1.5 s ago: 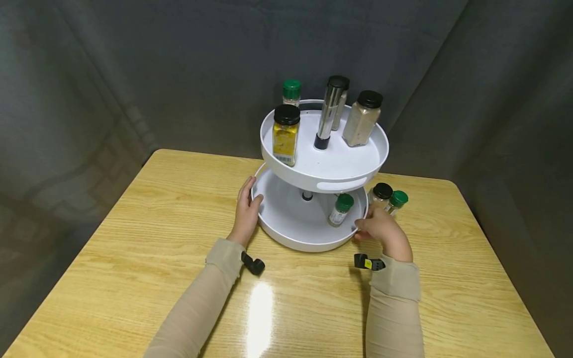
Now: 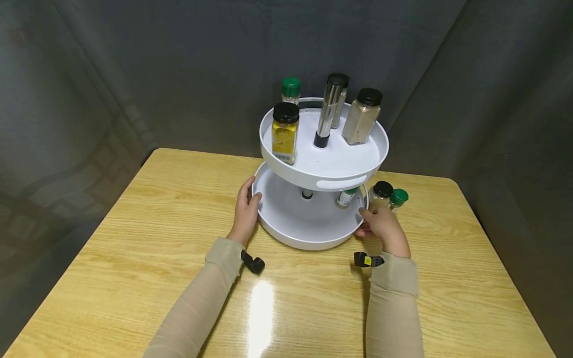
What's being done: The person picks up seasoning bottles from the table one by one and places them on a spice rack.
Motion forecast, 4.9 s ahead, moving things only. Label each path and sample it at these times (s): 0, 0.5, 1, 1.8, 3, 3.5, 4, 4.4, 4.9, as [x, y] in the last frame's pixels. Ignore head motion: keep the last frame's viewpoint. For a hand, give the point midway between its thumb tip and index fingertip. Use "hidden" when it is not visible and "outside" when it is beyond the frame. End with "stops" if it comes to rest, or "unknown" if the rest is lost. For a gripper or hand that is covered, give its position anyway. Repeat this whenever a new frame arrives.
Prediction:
right hand: [367, 215] [358, 229] [367, 213] [386, 201] [408, 198] stops

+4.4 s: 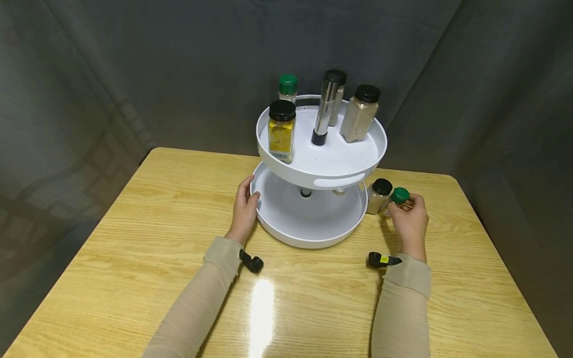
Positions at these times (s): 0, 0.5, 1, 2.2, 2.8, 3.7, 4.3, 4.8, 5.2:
small green-capped seasoning bottle: [395, 203] [396, 202] [408, 197] [379, 189] [367, 190] [353, 197] [346, 200] stops
right hand: [405, 199] [409, 197] [420, 192] [390, 182] [377, 184] [363, 190] [356, 195] stops

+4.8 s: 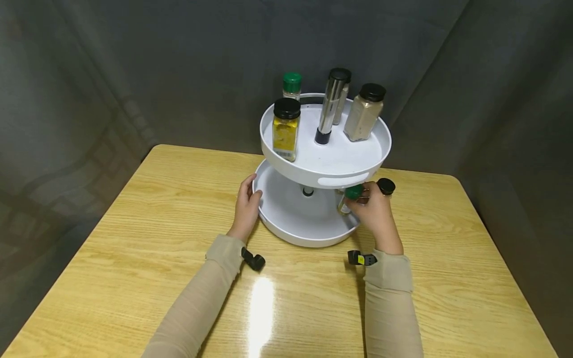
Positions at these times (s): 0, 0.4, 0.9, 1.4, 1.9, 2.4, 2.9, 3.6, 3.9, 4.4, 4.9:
right hand: [358, 194] [358, 195] [359, 194] [365, 192] [381, 187] [390, 182] [396, 182] [389, 191] stops

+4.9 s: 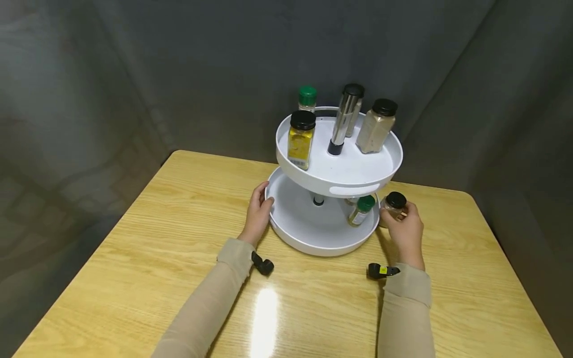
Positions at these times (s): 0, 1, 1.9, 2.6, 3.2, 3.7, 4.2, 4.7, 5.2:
black-capped square jar of beige seasoning: [390, 209] [391, 211] [395, 208] [402, 204] [394, 204] [379, 206] [364, 210] [352, 212] [337, 212]
right hand: [399, 205] [399, 207] [405, 204] [414, 200] [405, 200] [390, 202] [372, 203] [359, 205] [344, 210]

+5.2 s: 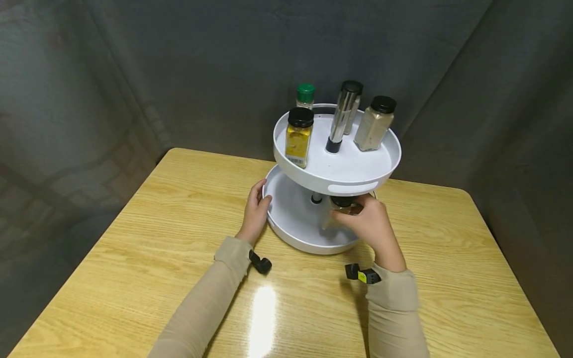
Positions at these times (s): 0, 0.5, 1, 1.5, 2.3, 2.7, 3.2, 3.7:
black-capped square jar of beige seasoning: [336, 211] [326, 213] [322, 216] [321, 217] [322, 219] [322, 218] [322, 219] hidden
right hand: [342, 208] [330, 207] stops

